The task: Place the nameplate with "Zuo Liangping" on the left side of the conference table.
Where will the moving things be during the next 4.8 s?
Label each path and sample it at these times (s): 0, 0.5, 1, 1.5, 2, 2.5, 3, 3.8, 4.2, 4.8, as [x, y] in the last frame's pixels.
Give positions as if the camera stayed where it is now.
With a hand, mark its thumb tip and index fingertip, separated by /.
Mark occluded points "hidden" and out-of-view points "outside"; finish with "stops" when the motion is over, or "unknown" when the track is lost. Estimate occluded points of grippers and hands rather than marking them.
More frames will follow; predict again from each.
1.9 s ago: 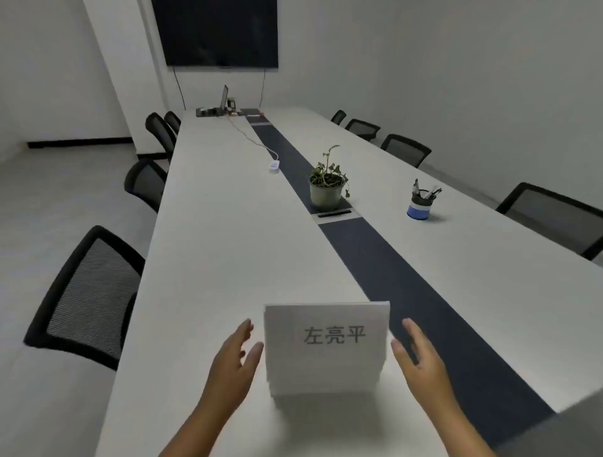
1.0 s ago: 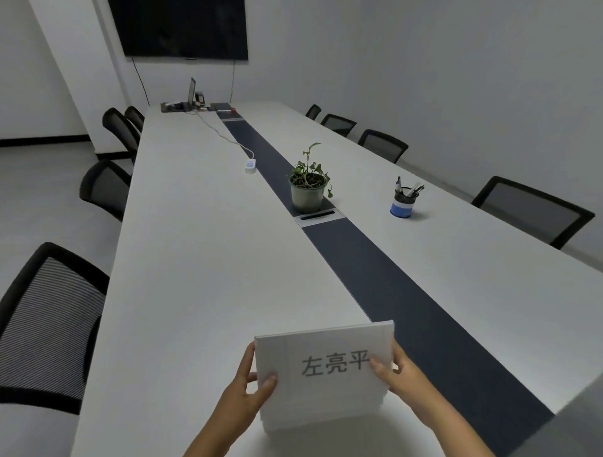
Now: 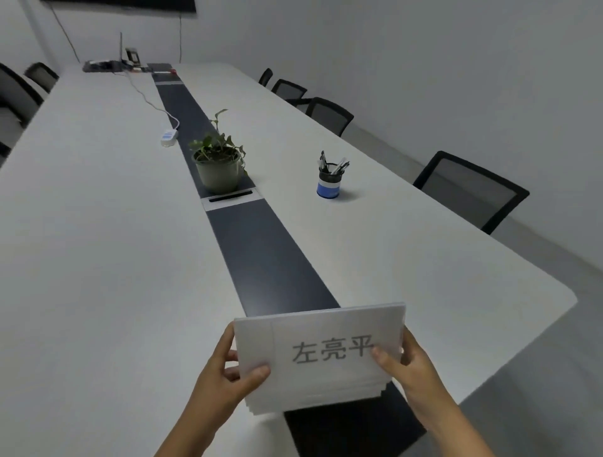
white nameplate 左亮平 (Zuo Liangping): [321, 350] [393, 264] [410, 248] [436, 207] [297, 301] [311, 316] [305, 314] stops
stack of folded white nameplates: [321, 369] [391, 281] [409, 262] stops
left hand: [266, 375]/[245, 316] [352, 279]/[325, 250] [385, 259]/[355, 238] [408, 202]/[391, 188] [259, 313]/[238, 294] [276, 319]/[266, 300] [263, 322]/[256, 308] [261, 318]/[252, 303] [262, 319]/[252, 305] [331, 331]/[318, 310]
right hand: [360, 356]/[365, 319] [436, 262]/[416, 246] [435, 241]/[428, 225] [454, 205]/[461, 180] [332, 272]/[324, 246] [340, 295]/[339, 277] [336, 291]/[337, 271] [336, 293]/[335, 280] [338, 291]/[335, 277] [414, 299]/[413, 283]

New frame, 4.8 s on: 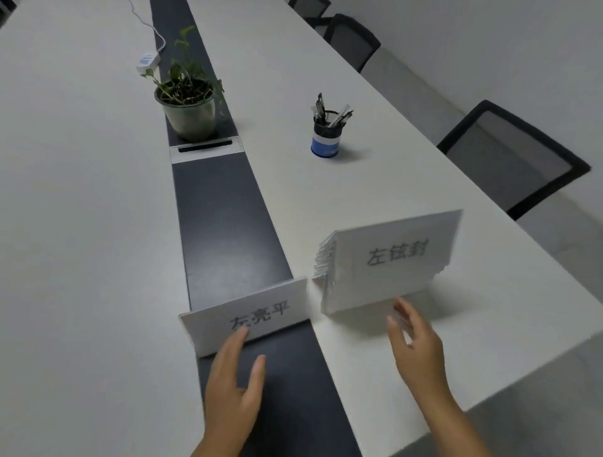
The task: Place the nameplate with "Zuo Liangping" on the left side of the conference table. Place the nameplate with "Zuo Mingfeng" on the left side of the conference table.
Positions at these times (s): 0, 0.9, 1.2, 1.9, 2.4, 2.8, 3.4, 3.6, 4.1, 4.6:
white nameplate 左铉封 (Zuo Mingfeng): [396, 253] [398, 257] [450, 273] outside outside outside outside outside [529, 73] [458, 57]
stack of folded white nameplates: [384, 267] [379, 281] [423, 296] outside outside outside [601, 180] [559, 164] [481, 131] [413, 124]
left hand: [264, 354]/[252, 326] [362, 290]/[342, 261] [414, 302]/[376, 264] outside outside outside outside outside/[585, 118] [541, 74]/[501, 85] [467, 71]/[453, 80]
right hand: [382, 320]/[388, 297] [447, 259]/[432, 235] [500, 287]/[472, 245] outside outside outside outside outside [542, 77]/[523, 71] [472, 47]/[442, 52]

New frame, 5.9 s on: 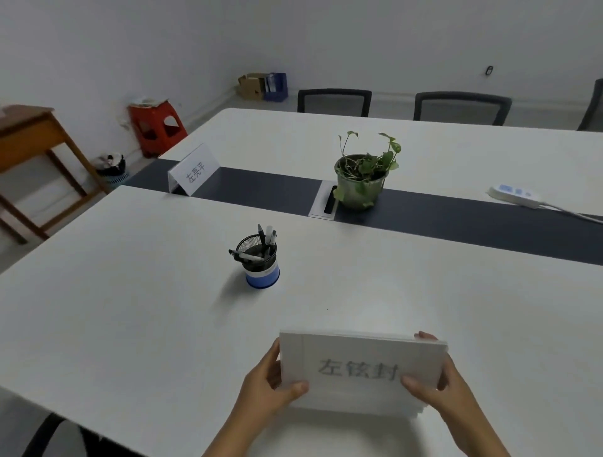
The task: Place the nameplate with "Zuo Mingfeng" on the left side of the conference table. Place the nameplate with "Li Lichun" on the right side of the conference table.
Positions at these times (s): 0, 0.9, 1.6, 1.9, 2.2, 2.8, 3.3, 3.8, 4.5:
white nameplate 左铉封 (Zuo Mingfeng): [362, 367] [194, 321] [187, 318] [184, 297] [187, 292] [185, 292] stops
white nameplate 李利春 (Li Lichun): hidden [371, 367] [371, 367] [371, 367] [371, 367] [371, 367] [371, 367] [356, 369] [555, 353]
stack of folded white nameplates: [360, 381] [374, 378] stops
left hand: [311, 391]/[289, 336] [153, 316]/[134, 292] [162, 317]/[129, 301] [164, 301]/[133, 286] [168, 298]/[139, 285] [164, 301]/[136, 285] [175, 344]/[162, 318] [299, 345]/[296, 317] [467, 320]/[475, 281]
right hand: [407, 395]/[411, 333] [223, 322]/[251, 275] [212, 324]/[230, 298] [192, 299]/[221, 287] [203, 303]/[226, 282] [199, 302]/[227, 280] [218, 289]/[234, 269] [412, 349]/[421, 326] outside

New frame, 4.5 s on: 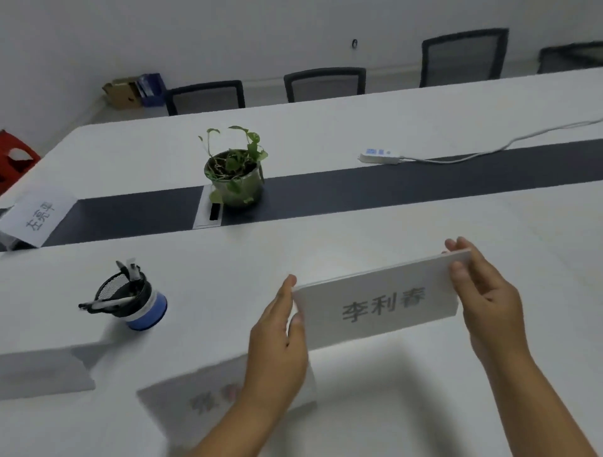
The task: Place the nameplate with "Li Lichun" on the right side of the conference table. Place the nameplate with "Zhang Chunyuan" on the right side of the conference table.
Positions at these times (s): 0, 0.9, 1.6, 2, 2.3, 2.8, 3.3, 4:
white nameplate 李利春 (Li Lichun): [381, 302] [443, 308] [446, 295] stops
white nameplate 张春源 (Zhang Chunyuan): [212, 398] [212, 398] [212, 398] [212, 398] [212, 398] [212, 398] [225, 394] outside
stack of folded white nameplates: [224, 409] [224, 409] [224, 409] [224, 409] [224, 409] [224, 409] [223, 405] outside
left hand: [301, 303]/[301, 262] [398, 309]/[395, 291] [398, 292]/[394, 277] [401, 292]/[397, 277] [400, 291]/[396, 276] [354, 323]/[354, 296] [174, 410]/[155, 375] outside
right hand: [461, 260]/[458, 233] [484, 287]/[484, 271] [487, 278]/[486, 263] [489, 277]/[491, 261] [490, 278]/[491, 263] [445, 297]/[441, 278] [259, 374]/[283, 327] outside

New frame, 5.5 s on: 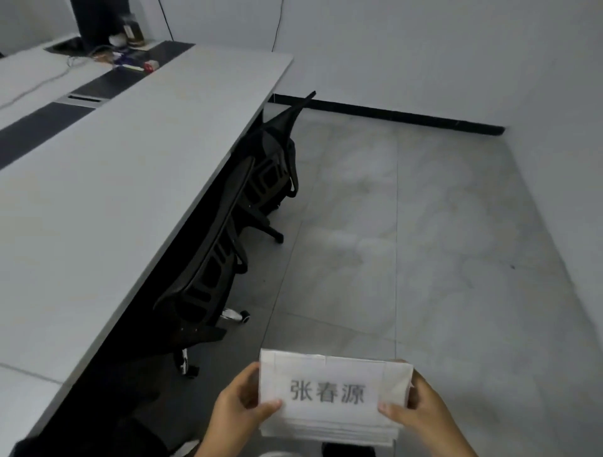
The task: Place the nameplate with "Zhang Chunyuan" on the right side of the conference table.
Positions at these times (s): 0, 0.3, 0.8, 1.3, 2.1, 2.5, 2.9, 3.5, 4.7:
white nameplate 张春源 (Zhang Chunyuan): [334, 390] [346, 250] [326, 155] [232, 72] [171, 99] [167, 88] [156, 64] [101, 162] [47, 194]
stack of folded white nameplates: [333, 403] [343, 278] [329, 187] [242, 108] [183, 130] stops
left hand: [283, 409]/[276, 366] [314, 276]/[298, 254] [303, 179]/[293, 160] [217, 105]/[197, 84] [162, 122]/[141, 118] [147, 108]/[126, 104] [138, 95]/[120, 81] [83, 182]/[58, 191] [39, 225]/[11, 231]
right hand: [375, 421]/[383, 370] [380, 260]/[378, 251] [352, 163]/[351, 160] [257, 78]/[254, 59] [189, 101]/[179, 93] [182, 91]/[171, 73] [172, 63]/[162, 47] [116, 148]/[100, 141] [72, 179]/[58, 167]

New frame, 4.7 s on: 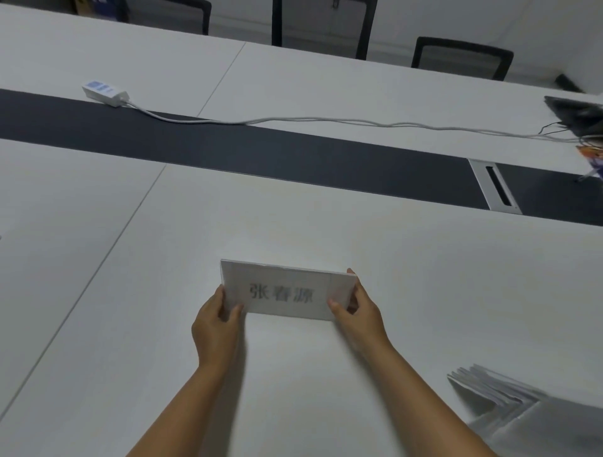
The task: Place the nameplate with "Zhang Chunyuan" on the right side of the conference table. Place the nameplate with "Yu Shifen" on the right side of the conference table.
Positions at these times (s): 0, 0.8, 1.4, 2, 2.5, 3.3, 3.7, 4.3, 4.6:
white nameplate 张春源 (Zhang Chunyuan): [286, 291] [287, 279] [289, 280] [289, 280] [289, 280] hidden hidden hidden hidden
white nameplate 余世芬 (Yu Shifen): [561, 431] [561, 431] [561, 431] [561, 431] outside outside outside outside outside
left hand: [239, 305]/[226, 280] [239, 293]/[231, 276] [244, 316]/[216, 291] [561, 430]/[529, 361] outside outside outside outside outside
right hand: [328, 300]/[346, 265] [329, 296]/[335, 279] [346, 319]/[362, 289] outside outside outside outside outside outside

